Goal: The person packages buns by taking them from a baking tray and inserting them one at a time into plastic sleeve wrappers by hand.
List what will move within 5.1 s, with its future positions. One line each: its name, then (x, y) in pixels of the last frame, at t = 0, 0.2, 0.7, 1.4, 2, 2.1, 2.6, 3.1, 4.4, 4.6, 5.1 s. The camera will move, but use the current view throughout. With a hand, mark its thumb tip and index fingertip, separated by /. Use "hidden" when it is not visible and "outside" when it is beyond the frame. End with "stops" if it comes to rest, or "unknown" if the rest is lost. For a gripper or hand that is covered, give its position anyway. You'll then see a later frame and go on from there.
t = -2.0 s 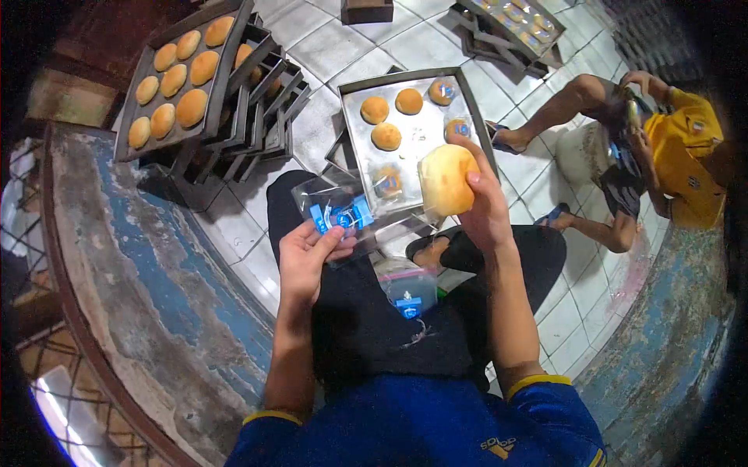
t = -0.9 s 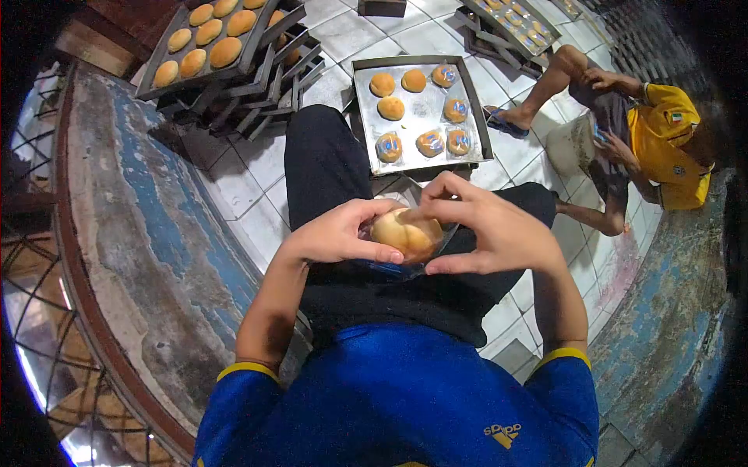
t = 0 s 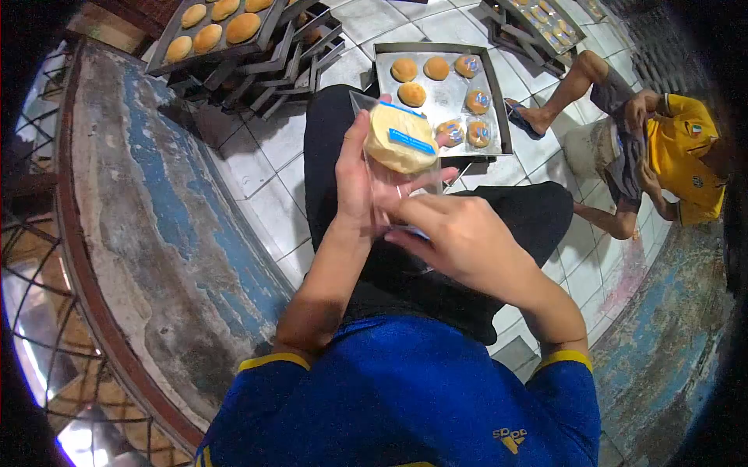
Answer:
round golden bun: (400, 138) (388, 131) (349, 141) (382, 219) (376, 213) (378, 227) (472, 96) (453, 107) stops
clear plastic wrapper with blue label: (400, 154) (390, 149) (353, 151) (381, 209) (376, 210) (378, 226) (472, 96) (453, 107) stops
clear plastic wrapper with blue label: hidden hidden hidden hidden hidden hidden hidden (421, 221) (390, 128) (390, 129) (382, 128)
left hand: (362, 113)/(401, 103) (357, 108)/(377, 92) (278, 147)/(333, 121) (324, 174)/(319, 182) (341, 217)/(336, 226) (342, 209)/(331, 204) (352, 180)/(334, 178) (340, 186)/(320, 186) (351, 140)/(346, 135) (355, 135)/(351, 130) (354, 135)/(347, 126)
right hand: (400, 241)/(394, 217) (386, 235)/(397, 216) (376, 165)/(377, 144) (411, 157)/(409, 151) (406, 205)/(404, 196) (412, 206)/(398, 194) (483, 94)/(490, 91) (446, 204)/(444, 198) (444, 126)/(445, 118) (422, 87)/(427, 84) (412, 81)/(416, 83)

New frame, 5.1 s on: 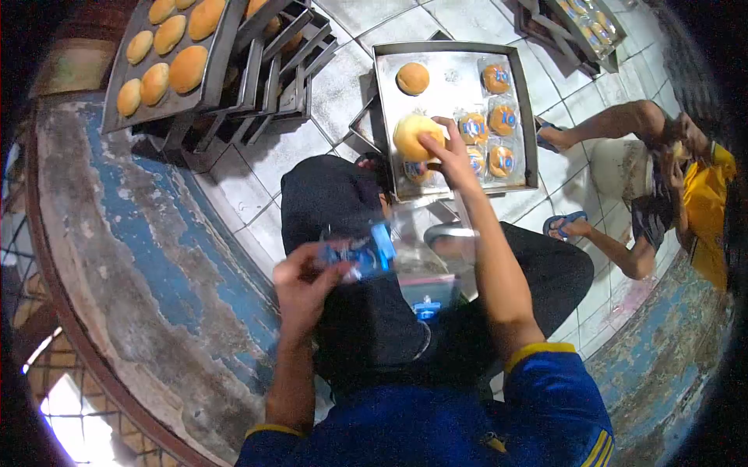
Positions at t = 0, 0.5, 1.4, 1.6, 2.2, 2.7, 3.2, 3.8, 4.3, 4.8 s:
round golden bun: (417, 138) (455, 321) (431, 335) (393, 295) (353, 276) (316, 263) (351, 297) (360, 285) (372, 309) (458, 129)
clear plastic wrapper with blue label: (380, 248) (399, 258) (430, 277) (398, 265) (356, 253) (324, 254) (357, 270) (363, 274) (373, 302) (457, 126)
left hand: (345, 264)/(335, 246) (377, 325)/(375, 295) (369, 370)/(419, 328) (338, 353)/(397, 318) (285, 365)/(346, 321) (242, 343)/(297, 311) (309, 357)/(294, 333) (314, 348)/(314, 350) (326, 332)/(320, 329) (336, 320)/(319, 312)
right hand: (424, 135)/(430, 126) (460, 371)/(493, 298) (419, 410)/(413, 400) (383, 431)/(384, 423) (357, 422)/(359, 423) (363, 414)/(352, 418) (370, 366)/(372, 355) (399, 349)/(405, 341) (395, 359)/(387, 341) (478, 199)/(493, 175)

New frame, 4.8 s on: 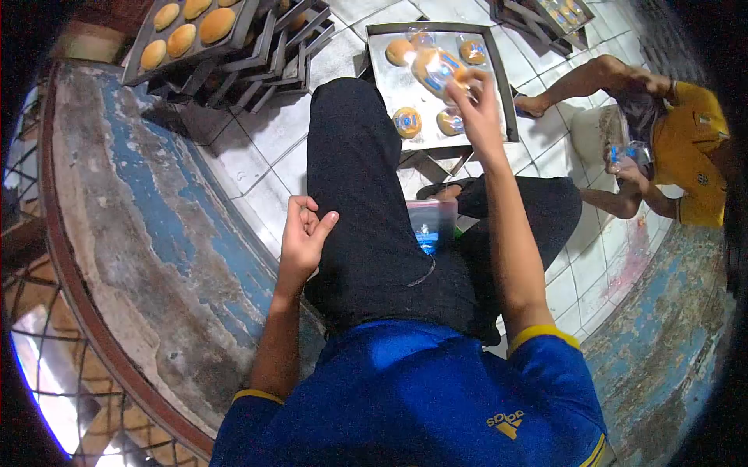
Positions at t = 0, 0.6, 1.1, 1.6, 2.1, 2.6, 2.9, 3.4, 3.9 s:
round golden bun: (437, 70) (418, 61) stops
clear plastic wrapper with blue label: (437, 70) (418, 61) stops
round golden bun: hidden hidden hidden hidden hidden (446, 129) (456, 120) (477, 168) (428, 277)
clear plastic wrapper with blue label: hidden (418, 227) (450, 220) (409, 163) (402, 154) (404, 158) (394, 134) (405, 171) (428, 284)
metal baking tray: (437, 86) (437, 86) (437, 86) (437, 86) (444, 75) (436, 61) stops
left hand: (334, 213)/(318, 208) (333, 208)/(321, 200) (414, 229)/(408, 198) (380, 178)/(380, 180) (363, 166)/(356, 163) (360, 160)/(356, 158) (369, 147)/(366, 147) (390, 185)/(388, 168) (427, 307)/(448, 256)
right hand: (453, 86)/(464, 75) (438, 224)/(445, 220) (481, 221)/(487, 227) (491, 144)/(499, 144) (451, 128)/(449, 128) (442, 126)/(459, 129) (464, 113)/(464, 115) (485, 201)/(491, 124) (459, 321)/(443, 264)

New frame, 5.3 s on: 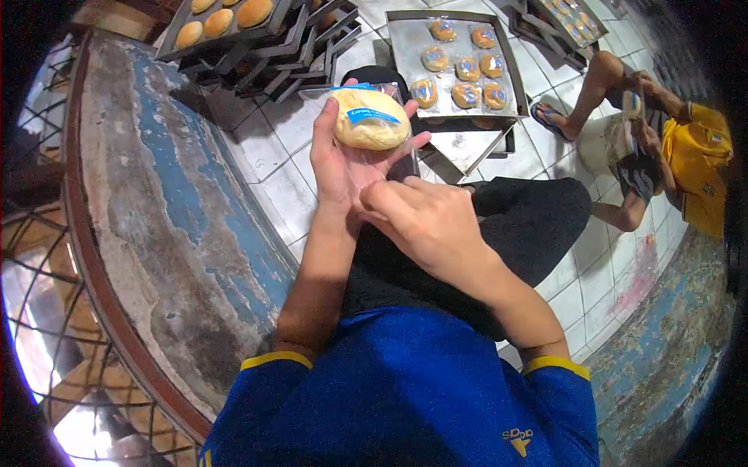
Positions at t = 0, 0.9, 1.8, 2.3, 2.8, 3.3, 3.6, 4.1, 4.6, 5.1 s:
round golden bun: (370, 119) (386, 168) (386, 194) (472, 153) (470, 137) stops
clear plastic wrapper with blue label: (370, 135) (386, 166) (386, 194) (470, 153) (470, 137) stops
round golden bun: hidden hidden hidden hidden (435, 109) (435, 109) (435, 109) (435, 109) (430, 103) (489, 68)
clear plastic wrapper with blue label: hidden hidden hidden hidden hidden (437, 205) (459, 168) (396, 117) (413, 111) (386, 98)
left hand: (326, 98)/(359, 83) (354, 160)/(347, 141) (349, 204)/(346, 206) (351, 184)/(331, 174) (351, 183)/(329, 175) (416, 192)/(388, 146) (441, 180)/(450, 179) (365, 123)/(360, 125) (375, 111)/(373, 110) (370, 105)/(368, 106)
right hand: (372, 220)/(378, 200) (411, 152)/(414, 144) (414, 192)/(409, 180) (486, 147)/(495, 141) (469, 165)/(478, 167) (453, 212)/(459, 211) (506, 173)/(522, 180) (460, 76)/(457, 81) (426, 105)/(444, 105) (514, 67)/(488, 52)

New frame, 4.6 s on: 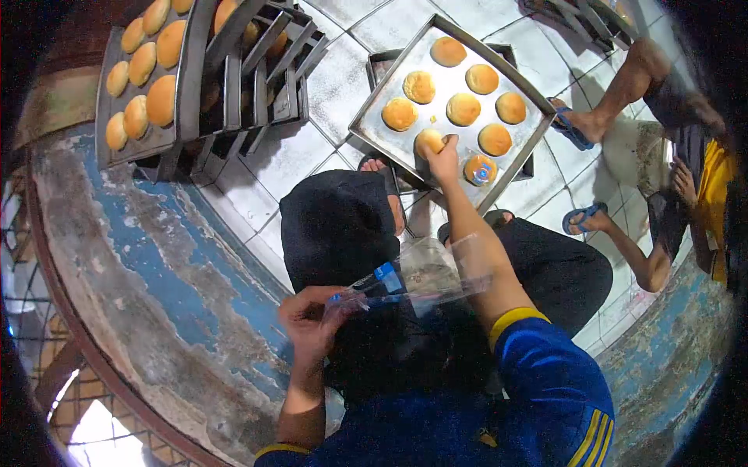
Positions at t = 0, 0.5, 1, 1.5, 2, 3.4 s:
round golden bun: (429, 144) (504, 313) (409, 452) (422, 441) (378, 439) (369, 445)
clear plastic wrapper with blue label: (395, 283) (356, 277) (403, 441) (431, 426) (383, 426) (373, 425)
left hand: (344, 300)/(342, 295) (336, 296)/(335, 288) (388, 443)/(411, 398) (417, 427)/(425, 373) (329, 420)/(373, 379) (316, 408)/(313, 404)
right hand: (425, 145)/(448, 138) (546, 308)/(518, 220) outside/(428, 430) (437, 456)/(439, 442) (385, 445)/(384, 443) (413, 414)/(419, 402)

